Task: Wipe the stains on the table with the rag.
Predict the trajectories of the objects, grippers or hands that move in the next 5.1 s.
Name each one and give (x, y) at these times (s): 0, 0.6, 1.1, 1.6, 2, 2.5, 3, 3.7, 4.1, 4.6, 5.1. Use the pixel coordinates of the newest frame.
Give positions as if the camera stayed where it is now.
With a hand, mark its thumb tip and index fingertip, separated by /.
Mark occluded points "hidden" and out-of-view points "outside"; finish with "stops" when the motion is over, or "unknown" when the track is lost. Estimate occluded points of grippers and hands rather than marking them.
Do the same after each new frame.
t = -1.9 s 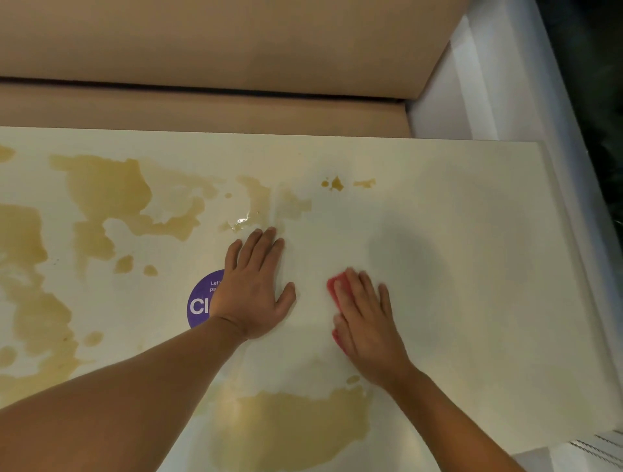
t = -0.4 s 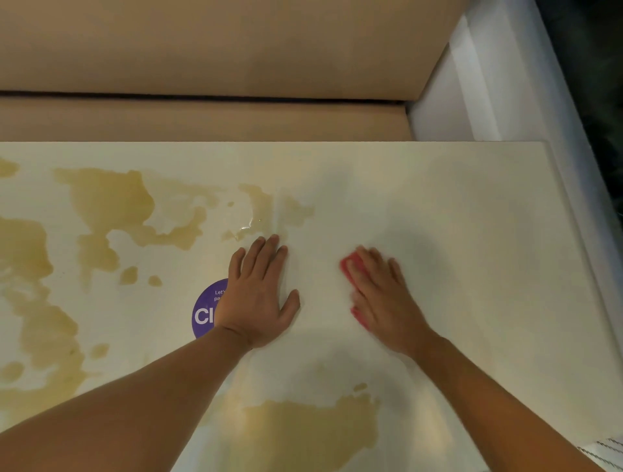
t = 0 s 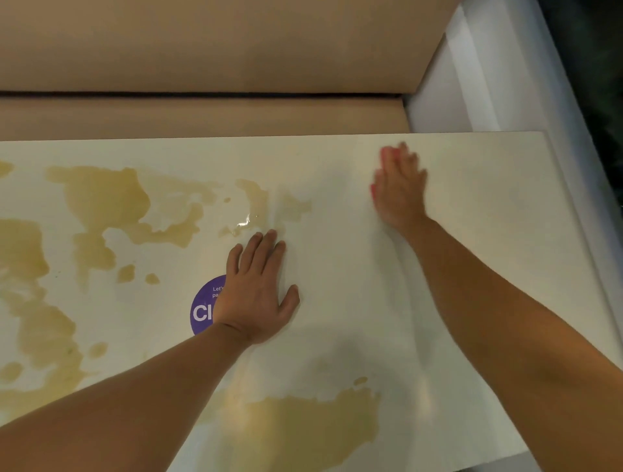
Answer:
pink-red rag: (388, 173) (376, 179) (379, 310) (369, 286) (466, 417) (428, 418) (491, 390) (482, 380) (376, 264) (325, 341) (301, 218)
left hand: (292, 287)/(280, 245) (292, 286)/(279, 246) (293, 286)/(278, 246) (293, 290)/(279, 249) (293, 290)/(279, 249) (293, 290)/(280, 251) (293, 291)/(281, 251) (243, 271)/(227, 237) (239, 266)/(221, 234) (231, 263)/(219, 233) (232, 262)/(219, 233)
right hand: (377, 180)/(386, 157) (365, 187)/(370, 161) (371, 317)/(370, 281) (362, 292)/(366, 258) (451, 422)/(463, 382) (415, 422)/(425, 380) (485, 385)/(494, 352) (470, 379)/(490, 348) (362, 269)/(371, 242) (317, 355)/(305, 318) (293, 229)/(296, 198)

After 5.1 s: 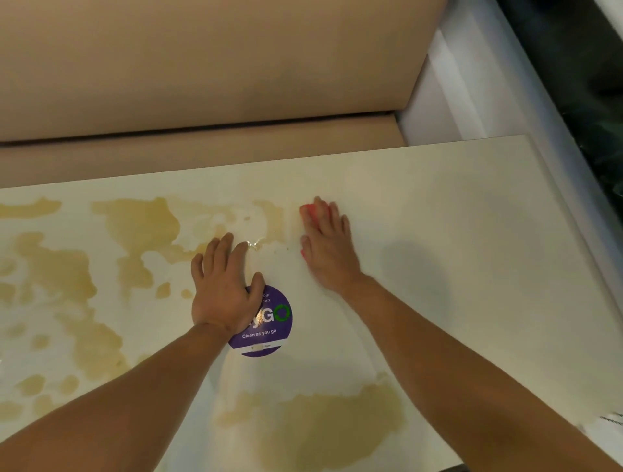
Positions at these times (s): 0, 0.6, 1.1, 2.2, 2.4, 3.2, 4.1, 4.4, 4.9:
pink-red rag: (314, 230) (354, 233) (311, 290) (324, 178) (278, 234) (282, 254) (283, 326) (269, 204) (263, 283)
left hand: (256, 274)/(242, 249) (256, 273)/(243, 247) (257, 274)/(242, 247) (256, 274)/(242, 247) (256, 274)/(242, 247) (256, 274)/(242, 247) (226, 286)/(210, 256) stops
right hand: (308, 240)/(308, 212) (349, 241)/(346, 216) (309, 300)/(297, 268) (315, 186)/(320, 164) (276, 244)/(266, 215) (281, 263)/(271, 234) (285, 353)/(261, 311) (268, 214)/(256, 195) (258, 292)/(246, 270)

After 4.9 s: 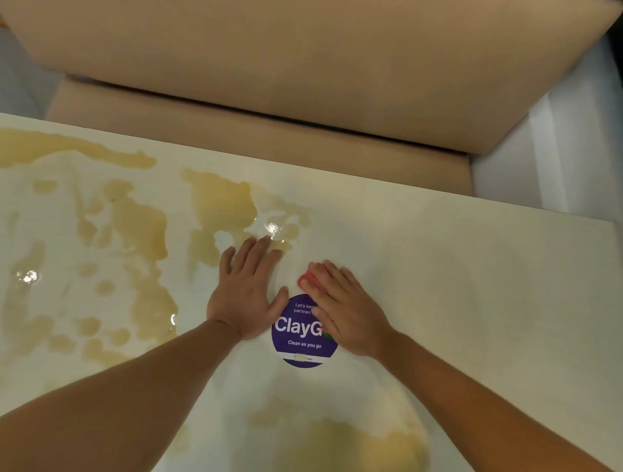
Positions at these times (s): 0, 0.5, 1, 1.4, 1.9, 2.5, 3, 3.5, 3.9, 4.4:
pink-red rag: (320, 296) (321, 252) (477, 377) outside (486, 448) (485, 471) outside outside outside outside
left hand: (284, 287)/(276, 253) (284, 289)/(276, 254) (283, 290)/(274, 255) (322, 336)/(320, 304) (376, 398)/(381, 352) (371, 404)/(373, 360) (365, 408)/(372, 362) (324, 380)/(336, 339) (323, 380)/(336, 339) (322, 375)/(335, 338)
right hand: (315, 305)/(306, 278) (315, 260)/(315, 234) (471, 379)/(478, 351) (437, 471)/(460, 437) (471, 445)/(499, 415) outside/(488, 429) outside/(456, 465) outside/(468, 462) outside/(487, 457) outside/(449, 464)

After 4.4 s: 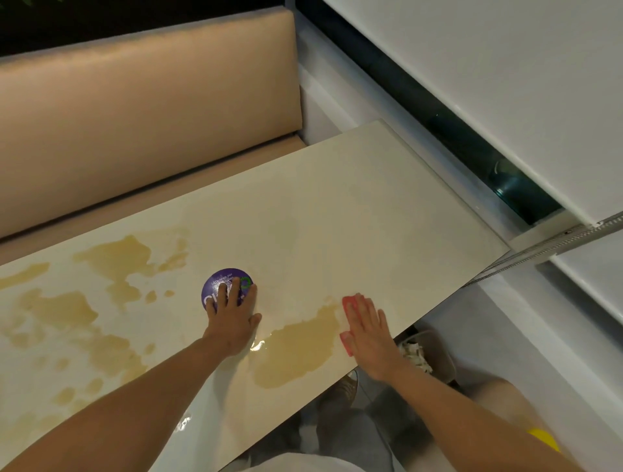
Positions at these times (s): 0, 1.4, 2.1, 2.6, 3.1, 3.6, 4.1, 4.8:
pink-red rag: (354, 324) (351, 298) (339, 317) (357, 285) (299, 290) (295, 281) (221, 261) (222, 261)
left hand: (255, 311)/(250, 285) (257, 311)/(251, 283) (256, 312)/(251, 285) (255, 313)/(251, 286) (258, 302)/(251, 285) (311, 282)/(297, 260) (233, 264)/(215, 254) (239, 266)/(220, 256)
right hand: (348, 330)/(353, 299) (345, 304)/(344, 276) (332, 325)/(333, 294) (350, 289)/(358, 263) (313, 276)/(321, 255) (345, 286)/(352, 268) stops

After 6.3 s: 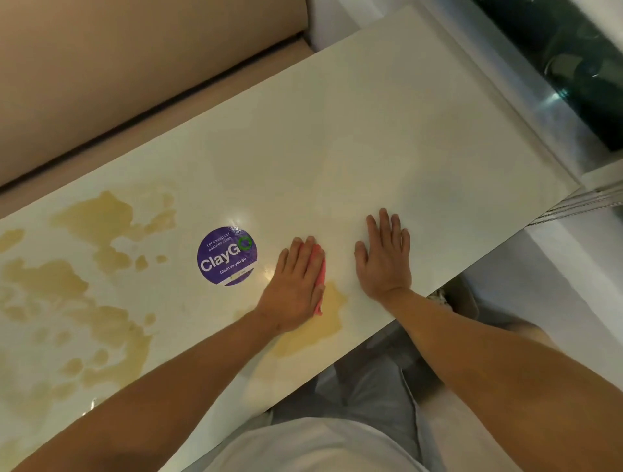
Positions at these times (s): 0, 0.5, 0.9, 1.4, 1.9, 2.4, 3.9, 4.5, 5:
pink-red rag: (308, 278) (302, 247) (311, 246) (331, 284) (300, 244) (264, 213) (343, 204) (400, 231) (358, 299)
left hand: (319, 281)/(314, 248) (313, 249)/(303, 221) (324, 246)/(317, 216) (343, 286)/(338, 256) (311, 247)/(300, 218) (273, 214)/(262, 189) (234, 245)/(229, 223) stops
right hand: (363, 243)/(374, 218) (364, 243)/(375, 218) (364, 242)/(375, 217) (364, 242)/(375, 217) (364, 244)/(374, 219) (364, 243)/(375, 217) (323, 207)/(336, 186) (389, 240)/(400, 210) (348, 308)/(344, 274)

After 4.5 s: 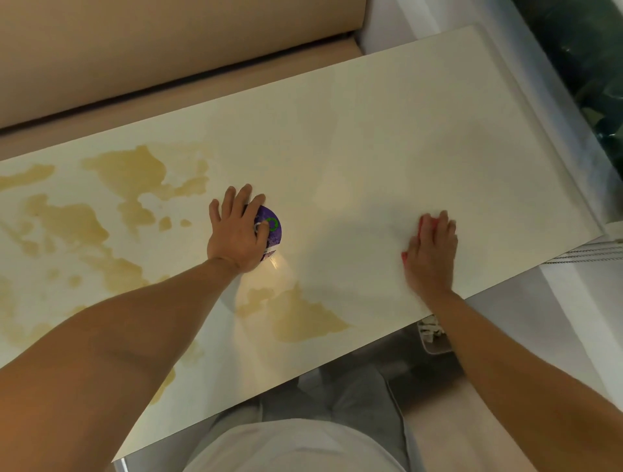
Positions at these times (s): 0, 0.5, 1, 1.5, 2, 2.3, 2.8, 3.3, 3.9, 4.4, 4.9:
pink-red rag: (423, 243) (373, 301) (356, 296) (395, 269) (337, 319) (382, 279) (359, 290) (323, 322) (340, 303) (355, 297) (304, 332)
left hand: (262, 223)/(259, 201) (262, 224)/(259, 202) (258, 255)/(257, 231) (257, 262)/(258, 237) (258, 263)/(257, 237) (265, 288)/(260, 254) (270, 344)/(258, 281) (269, 344)/(259, 281) (270, 345)/(259, 279) (231, 335)/(223, 276) (229, 337)/(220, 276)
right hand: (411, 250)/(428, 223) (362, 308)/(363, 274) (341, 302)/(354, 281) (378, 275)/(390, 260) (326, 325)/(328, 292) (359, 279)/(384, 251) (339, 298)/(352, 263) (308, 336)/(312, 300) (321, 308)/(334, 277) (339, 299)/(357, 269) (287, 339)/(299, 303)

